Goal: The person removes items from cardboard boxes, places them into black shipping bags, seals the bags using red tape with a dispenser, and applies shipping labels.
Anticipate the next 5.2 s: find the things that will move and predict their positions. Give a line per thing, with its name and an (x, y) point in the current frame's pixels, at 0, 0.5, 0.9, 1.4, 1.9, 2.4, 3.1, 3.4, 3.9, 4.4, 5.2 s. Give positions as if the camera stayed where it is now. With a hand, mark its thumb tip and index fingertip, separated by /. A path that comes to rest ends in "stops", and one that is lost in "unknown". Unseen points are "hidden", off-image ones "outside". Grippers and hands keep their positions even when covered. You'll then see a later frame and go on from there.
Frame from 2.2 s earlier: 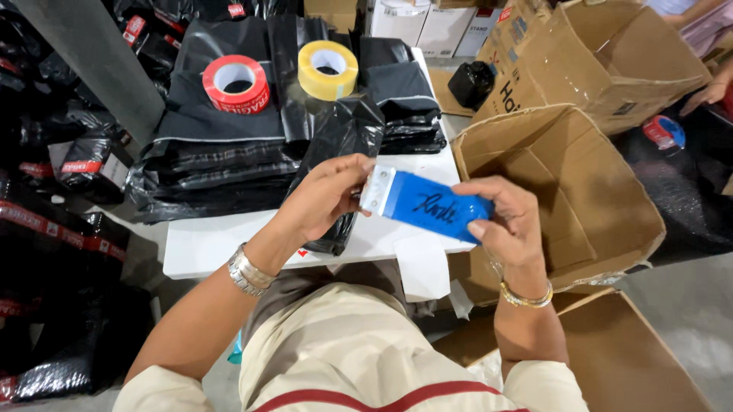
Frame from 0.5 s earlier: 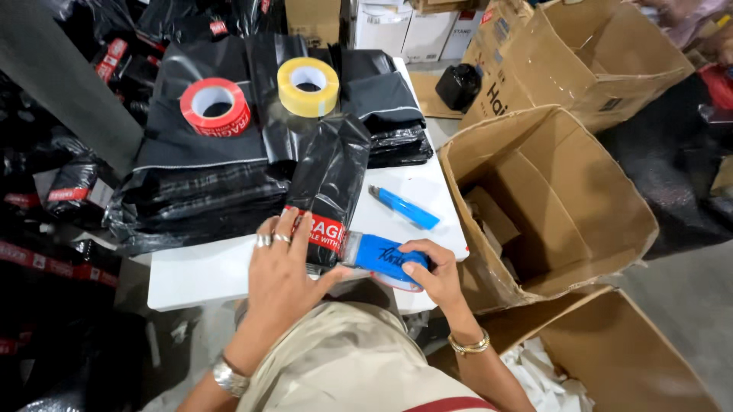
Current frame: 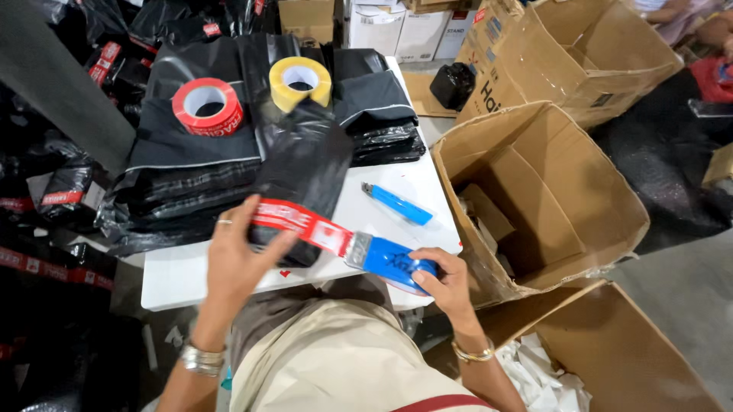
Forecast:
blue tape dispenser: (392, 262) (365, 251) (275, 251) (294, 262) (283, 251) (369, 196) (393, 186) stops
black wrapped package: (300, 183) (309, 198) (304, 197) (306, 189) (302, 198) (296, 205) (317, 229) (322, 222) (301, 239) stops
white shipping label: (407, 298) (407, 298) (407, 298) (407, 298) (407, 298) (407, 298) (408, 288) (453, 200) (336, 156) (322, 139) (345, 157)
left hand: (292, 238)/(253, 200) (244, 239)/(295, 230) (287, 291)/(277, 279) (328, 266)/(328, 221) (333, 273)/(324, 255) (275, 252)/(240, 210) (297, 219)/(284, 186) (298, 219)/(281, 185) (327, 177)/(323, 184) (317, 162)/(321, 162) (353, 191)/(351, 183)
right hand: (417, 274)/(415, 258) (402, 253)/(397, 238) (378, 243)/(375, 230) (420, 258)/(416, 244) (391, 248)/(390, 229) (421, 208)/(432, 177) (420, 285)/(415, 285) (468, 219)/(464, 208) (387, 196)/(386, 198) (411, 184)/(408, 183) (369, 203)/(371, 198)

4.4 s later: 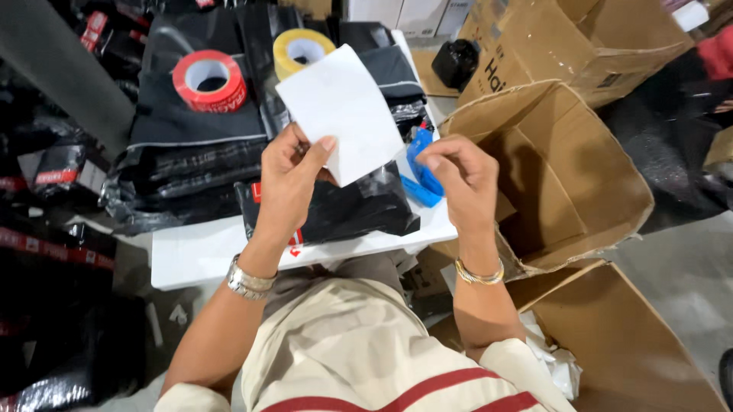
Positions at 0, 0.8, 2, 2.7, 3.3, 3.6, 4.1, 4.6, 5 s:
black wrapped package: (332, 208) (332, 208) (332, 208) (332, 208) (312, 248) (317, 230) (326, 218) (314, 231) (308, 244)
white shipping label: (340, 114) (371, 133) (384, 201) (361, 175) (320, 204) (325, 217) (343, 207) (330, 222) (304, 237)
label backing sheet: hidden hidden hidden (407, 174) (386, 155) (410, 178) (420, 144) (433, 100) (308, 146)
left hand: (328, 140)/(331, 140) (368, 171)/(364, 163) (377, 180)/(382, 188) (316, 160)/(322, 171) (280, 242)/(289, 219) (288, 259)/(295, 236) (344, 221)/(342, 176) (338, 251)/(326, 191) (313, 273)/(299, 198)
right hand: (426, 165)/(423, 163) (384, 184)/(387, 180) (394, 188)/(395, 188) (450, 179)/(450, 179) (416, 171)/(406, 165) (444, 180)/(439, 176) (552, 181)/(569, 170) (353, 195)/(349, 147) (332, 218)/(336, 169)

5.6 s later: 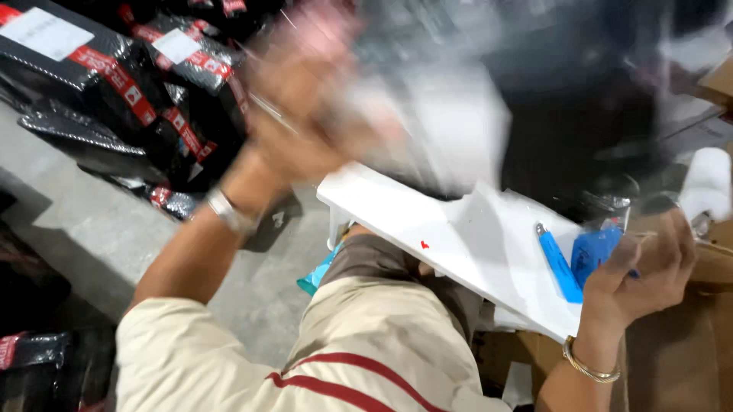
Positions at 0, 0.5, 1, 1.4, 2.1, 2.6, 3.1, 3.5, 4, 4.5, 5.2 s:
label backing sheet: (586, 177) (630, 197) (588, 299) (567, 289) (581, 328) outside hidden hidden hidden hidden hidden
small cardboard box with bubble-wrapped item: hidden hidden hidden hidden hidden (616, 310) (616, 310) (616, 310) (603, 304) (607, 310) (693, 369)
left hand: (383, 145)/(390, 116) (449, 141)/(470, 100) (544, 271)/(563, 265) (551, 277)/(577, 284) (560, 322)/(595, 293) (617, 407)/outside (601, 398)/(639, 408) (611, 390)/(626, 398) (613, 390)/(631, 398) (592, 381)/(611, 389) (599, 405)/outside
right hand: (634, 237)/(660, 214) (602, 241)/(598, 243) (630, 335)/(626, 332) (542, 304)/(568, 285) (586, 344)/(606, 340) outside unknown

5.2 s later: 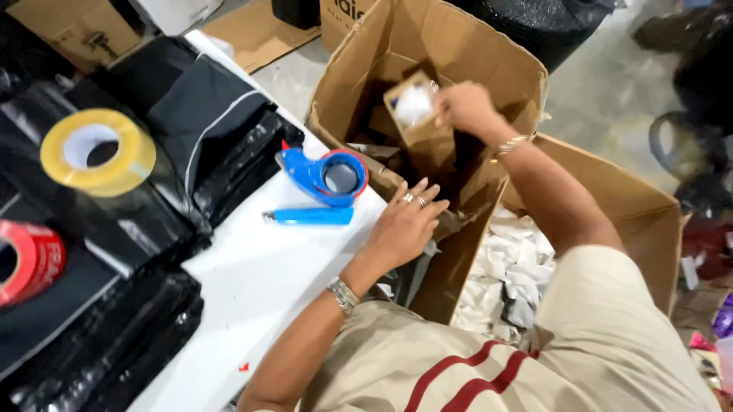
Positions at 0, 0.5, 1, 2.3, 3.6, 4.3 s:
small cardboard box with bubble-wrapped item: (420, 120) (307, 110) (129, 303) (158, 294) (164, 299) (182, 291)
white shipping label: hidden hidden outside (214, 354) (249, 366) (357, 273)
left hand: (431, 222)/(440, 201) (318, 229)/(241, 183) (131, 322)/(63, 305) (196, 311)/(94, 270) (188, 312)/(97, 279) (187, 316)/(80, 286)
right hand: (440, 117)/(440, 112) (451, 11)/(444, 12) (142, 332)/(172, 312) (254, 271)/(260, 257) (264, 283)/(283, 284) (356, 228)/(353, 214)

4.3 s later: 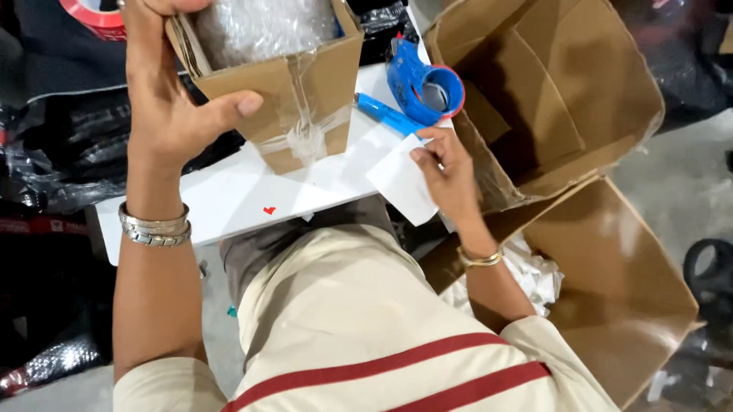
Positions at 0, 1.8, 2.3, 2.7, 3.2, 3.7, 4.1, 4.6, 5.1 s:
small cardboard box with bubble-wrapped item: (278, 71) (269, 71) (271, 69) (276, 60) (270, 42) stops
white shipping label: (407, 180) (409, 196) stops
empty black shipping bag: hidden hidden hidden hidden (317, 172) (343, 201) (315, 199) (325, 211) (313, 152)
left hand: (265, 103)/(201, 10) (261, 116)/(209, 14) (258, 108)/(208, 8) (300, 114)/outside (252, 120)/(233, 61) (277, 189)/(274, 152) (213, 171)/(229, 163) (189, 150)/(186, 156) outside

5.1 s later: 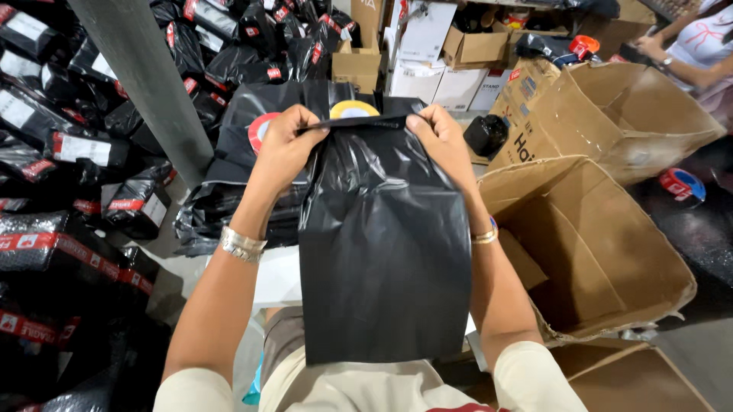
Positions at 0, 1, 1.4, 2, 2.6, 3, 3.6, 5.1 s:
empty black shipping bag: (385, 240) (389, 205) (403, 177) (417, 175) (424, 175) (455, 159) (428, 136) hidden
left hand: (326, 128)/(319, 131) (321, 133)/(322, 137) (356, 125)/(347, 133) (444, 300)/(468, 269) (314, 140)/(320, 130) (392, 151)/(400, 145) (400, 150)/(405, 142) unknown
right hand: (412, 119)/(412, 124) (411, 117)/(410, 130) (449, 214)/(461, 196) unknown

